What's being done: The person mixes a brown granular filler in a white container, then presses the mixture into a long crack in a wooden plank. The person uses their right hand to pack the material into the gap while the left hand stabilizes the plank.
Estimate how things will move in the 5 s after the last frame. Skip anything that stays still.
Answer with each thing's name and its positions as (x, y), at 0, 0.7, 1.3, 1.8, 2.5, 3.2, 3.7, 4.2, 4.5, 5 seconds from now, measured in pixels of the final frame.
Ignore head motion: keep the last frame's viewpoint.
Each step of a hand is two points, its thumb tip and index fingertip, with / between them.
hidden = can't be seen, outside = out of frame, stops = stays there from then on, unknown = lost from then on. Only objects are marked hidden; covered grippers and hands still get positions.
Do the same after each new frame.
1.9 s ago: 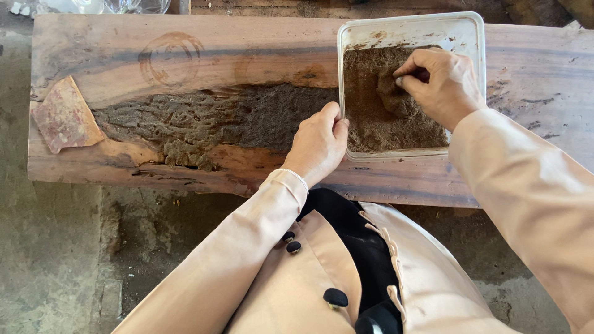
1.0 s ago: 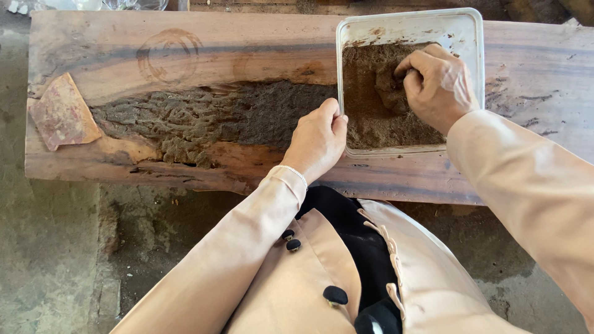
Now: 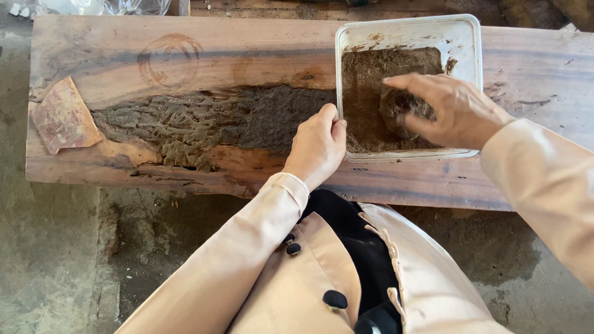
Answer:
large brown filler lump: (405, 109) (401, 84) (378, 80) (357, 113) (388, 78) (399, 89) (386, 92) (416, 95) (407, 101) (422, 112)
right hand: (401, 118)/(388, 81) (393, 102)/(393, 67) (389, 79)/(390, 50) (352, 126)/(357, 108) (382, 78)/(390, 49) (408, 96)/(416, 62) (382, 98)/(379, 77) (430, 114)/(424, 83) (408, 112)/(403, 84) (435, 109)/(429, 79)

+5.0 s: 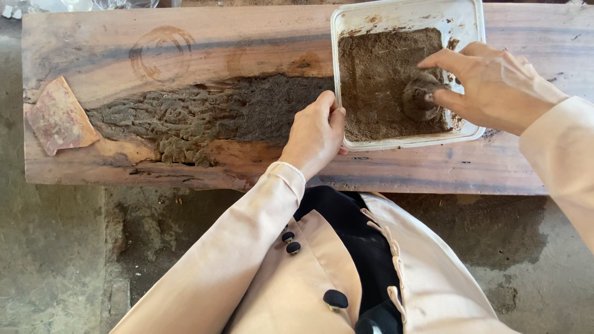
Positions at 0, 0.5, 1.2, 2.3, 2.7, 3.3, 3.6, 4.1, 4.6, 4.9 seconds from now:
large brown filler lump: (423, 97) (411, 82) (405, 81) (390, 93) (388, 93) (379, 83) (383, 75) (366, 95) (371, 83) (366, 81)
right hand: (437, 94)/(429, 63) (416, 90)/(408, 71) (396, 90)/(414, 60) (384, 112)/(382, 64) (388, 100)/(383, 81) (381, 101)/(375, 62) (382, 88)/(376, 59) (370, 107)/(359, 73) (370, 81)/(369, 68) (363, 88)/(360, 57)

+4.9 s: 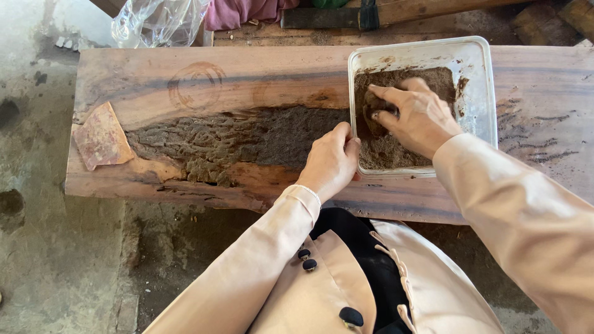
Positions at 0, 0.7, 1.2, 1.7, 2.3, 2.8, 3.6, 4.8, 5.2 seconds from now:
large brown filler lump: (381, 111) (383, 111) (404, 102) (414, 99) (409, 106) (400, 117) (421, 103) (412, 112) (394, 126)
right hand: (377, 118)/(375, 89) (387, 122)/(382, 99) (399, 116)/(403, 86) (411, 102)/(408, 65) (409, 104)/(401, 85) (413, 121)/(399, 100) (413, 113)/(407, 90) (413, 127)/(408, 88) (397, 145)/(381, 101)

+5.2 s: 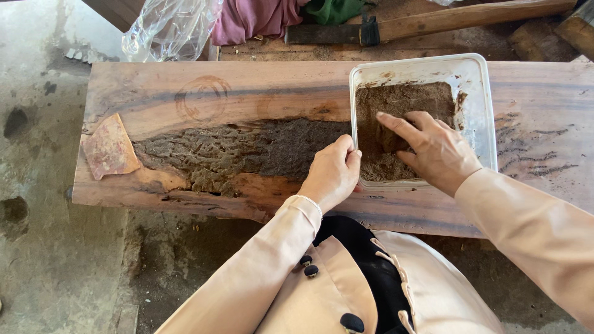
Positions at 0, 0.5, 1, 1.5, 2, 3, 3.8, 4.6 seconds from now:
large brown filler lump: (395, 137) (420, 109) (407, 125) (404, 133) (416, 117) (427, 145) (392, 102) (406, 112)
right hand: (398, 156)/(383, 114) (413, 143)/(405, 102) (404, 139)/(394, 110) (409, 128)/(412, 82) (418, 124)/(414, 99) (447, 153)/(429, 120) (399, 112)/(398, 80) (403, 118)/(403, 79)

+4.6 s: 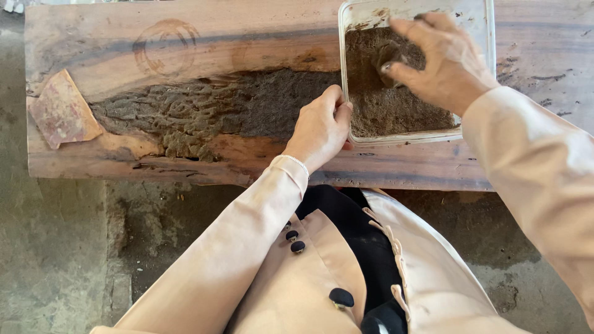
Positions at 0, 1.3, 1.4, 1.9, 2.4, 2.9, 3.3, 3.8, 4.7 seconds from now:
white plastic container: (417, 69) (413, 73) (413, 73) (409, 76) (407, 78) (409, 78) (410, 74) (410, 71) (474, 86)
large brown filler lump: (396, 63) (388, 75) (389, 76) (399, 66) (387, 86) (404, 76) (394, 67) (391, 73) (462, 50)
left hand: (350, 103)/(345, 112) (348, 108)/(343, 117) (347, 109)/(341, 119) (344, 112)/(339, 119) (341, 111)/(335, 119) (343, 111)/(336, 118) (344, 107)/(335, 112) (345, 102)/(336, 108) (404, 103)/(394, 106)
right hand: (393, 70)/(395, 25) (395, 104)/(388, 46) (398, 110)/(380, 44) (389, 81)/(385, 51) (380, 96)/(377, 68) (392, 88)/(391, 58) (393, 87)/(387, 56) (380, 82)/(378, 62) (491, 44)/(464, 40)

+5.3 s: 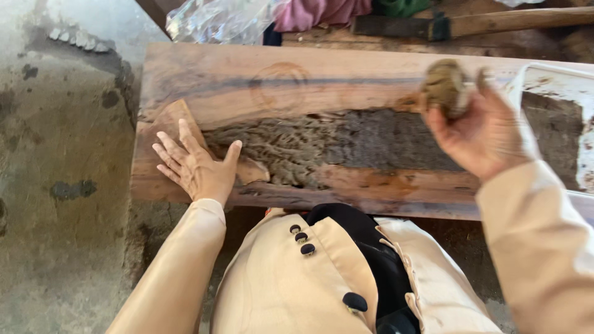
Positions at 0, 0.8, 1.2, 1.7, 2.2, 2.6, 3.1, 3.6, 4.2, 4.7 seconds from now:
large brown filler lump: (445, 87) (307, 119) (258, 85) (252, 91) stops
flat pinkish-orange scraper: (178, 125) (106, 102) (196, 74) (182, 76) stops
small brown filler piece: hidden hidden hidden hidden hidden (335, 89) (357, 113) (351, 125) (352, 122) (358, 127)
left hand: (241, 143)/(184, 119) (92, 117)/(66, 109) (194, 79)/(181, 59) (248, 124)/(227, 86) (241, 129)/(221, 92) (240, 125)/(218, 92) (232, 118)/(209, 87) (233, 125)/(210, 93) (239, 133)/(214, 98) (241, 137)/(218, 102)
right hand: (469, 86)/(449, 75) (319, 120)/(319, 108) (276, 94)/(274, 61) (279, 100)/(282, 85) (290, 99)/(291, 89) (344, 84)/(340, 80) (359, 118)/(361, 112) (355, 127)/(354, 121) (341, 150)/(350, 123) (342, 170)/(357, 141)

